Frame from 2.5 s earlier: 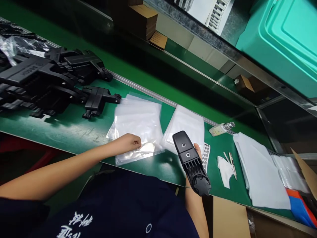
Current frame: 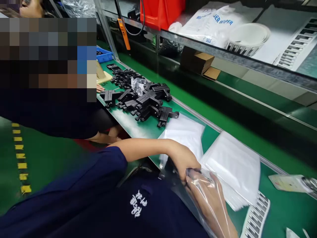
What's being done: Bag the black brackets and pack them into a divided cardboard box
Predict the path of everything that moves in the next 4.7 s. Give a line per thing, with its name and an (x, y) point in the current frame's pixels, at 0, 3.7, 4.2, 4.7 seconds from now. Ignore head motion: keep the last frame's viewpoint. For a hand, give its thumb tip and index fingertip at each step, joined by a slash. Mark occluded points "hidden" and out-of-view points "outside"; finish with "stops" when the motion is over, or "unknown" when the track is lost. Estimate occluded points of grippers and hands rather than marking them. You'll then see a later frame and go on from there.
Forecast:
black plastic bracket: (182, 180) hidden hidden outside
clear plastic bag: (198, 195) hidden hidden outside
right hand: (193, 191)/(188, 179) outside unknown

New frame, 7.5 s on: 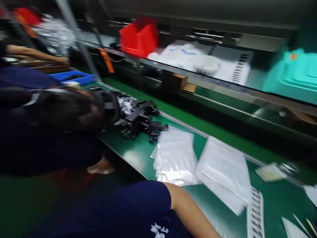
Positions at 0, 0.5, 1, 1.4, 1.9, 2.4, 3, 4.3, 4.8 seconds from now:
black plastic bracket: (139, 115) (135, 119) (143, 119) (195, 166) (189, 173) (184, 173) (194, 172) (188, 172) (194, 171)

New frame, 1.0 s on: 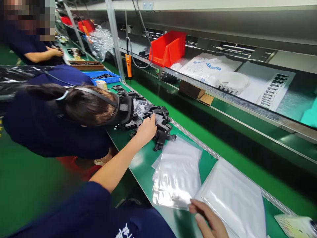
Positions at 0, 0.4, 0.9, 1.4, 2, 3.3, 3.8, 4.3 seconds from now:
black plastic bracket: (155, 124) (200, 191) (191, 196) (185, 194) (197, 198) (190, 195) (198, 195) (196, 195)
left hand: (156, 126)/(155, 114) (207, 190)/(209, 175) (202, 193)/(198, 180) (193, 175)/(190, 177) (186, 196)/(199, 178) (196, 183)/(196, 175) (198, 186)/(196, 172) (196, 182)/(195, 170)
right hand: (196, 210)/(190, 198) (198, 204)/(220, 186) (235, 222)/(221, 223) (214, 224)/(215, 215) (220, 221)/(228, 212) (222, 217)/(217, 211) (224, 209)/(217, 204) (221, 206)/(216, 203)

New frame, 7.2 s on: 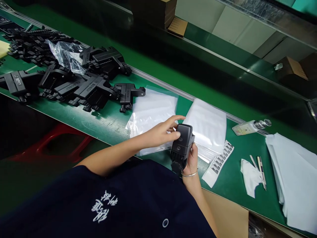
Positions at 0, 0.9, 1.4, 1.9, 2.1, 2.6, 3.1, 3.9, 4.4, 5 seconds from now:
black plastic bracket: (182, 147) (168, 141) (158, 129) (156, 128) (156, 128) (156, 128) (156, 128) (161, 135) stops
strip of barcode labels: (218, 163) (218, 163) (222, 163) (218, 172) (224, 180) (224, 175) (224, 165) stops
small barcode label: hidden hidden (224, 179) (224, 179) (231, 195) (235, 194) (234, 183) (158, 133) stops
left hand: (178, 138)/(186, 122) (169, 124)/(171, 134) (160, 122)/(158, 112) (209, 180)/(212, 176) (217, 189)/(219, 182) (221, 183)/(222, 181) (184, 148)/(191, 144) (155, 136)/(161, 128) (155, 136)/(161, 129) (155, 139)/(159, 139)
right hand: (193, 143)/(183, 139) (172, 152)/(181, 141) (216, 174)/(214, 175) (213, 198)/(214, 200) (214, 206)/(216, 204) (226, 192)/(223, 190) (233, 185)/(230, 186) (166, 133)/(168, 137) (165, 132)/(168, 137) (172, 133)/(171, 131)

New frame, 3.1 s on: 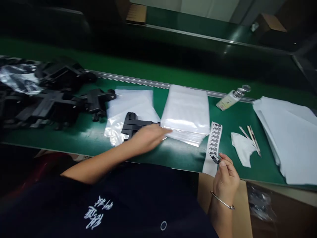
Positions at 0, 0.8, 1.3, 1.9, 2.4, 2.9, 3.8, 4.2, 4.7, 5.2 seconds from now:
black plastic bracket: (135, 126) (142, 132) (142, 132) (141, 132) (144, 132) (139, 134) (148, 127) (142, 126) (142, 127) (167, 129)
small barcode label: (215, 158) (127, 131) (127, 131) (128, 132) (129, 132) (131, 135) (129, 132) (119, 130) (119, 130) hidden
clear plastic bag: (133, 114) (133, 114) (133, 114) (133, 114) (133, 114) (133, 114) (133, 114) (133, 114) (131, 126) (132, 128)
left hand: (162, 138)/(170, 132) (133, 134)/(138, 125) (133, 134)/(138, 126) (131, 137)/(138, 136) (132, 141)/(138, 140) (112, 131)/(119, 126) (146, 156)/(152, 150) (127, 164)/(136, 159) (125, 149)/(126, 153) (123, 145)/(125, 149)
right hand: (220, 160)/(218, 162) (142, 128)/(145, 132) (141, 128)/(145, 131) (147, 126)/(148, 124) (151, 131)/(151, 124) (145, 138)/(140, 126) (155, 139)/(161, 124) (151, 134)/(148, 122) (150, 135)/(149, 122) (174, 130)/(183, 117)

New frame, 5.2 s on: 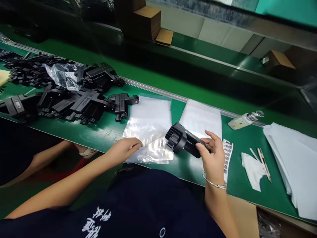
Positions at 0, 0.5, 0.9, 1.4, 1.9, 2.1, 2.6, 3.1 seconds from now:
black plastic bracket: (186, 141) (188, 143) (208, 146) (219, 153) (177, 148) (178, 146) (180, 136) (155, 157)
clear plastic bag: (149, 134) (150, 135) (151, 129) (151, 130) (152, 130) (154, 128) (168, 133) (166, 170)
left hand: (141, 149)/(141, 153) (149, 141)/(146, 144) (159, 141)/(157, 145) (161, 137)/(158, 140) (162, 140)/(161, 142) (161, 136)/(160, 140) (180, 145)/(186, 138) (153, 159)/(162, 150)
right hand: (196, 144)/(204, 133) (200, 145)/(206, 135) (210, 149)/(204, 134) (198, 150)/(201, 139) (189, 147)/(192, 136) (186, 151)/(192, 139) (184, 146)/(187, 140) (161, 162)/(154, 158)

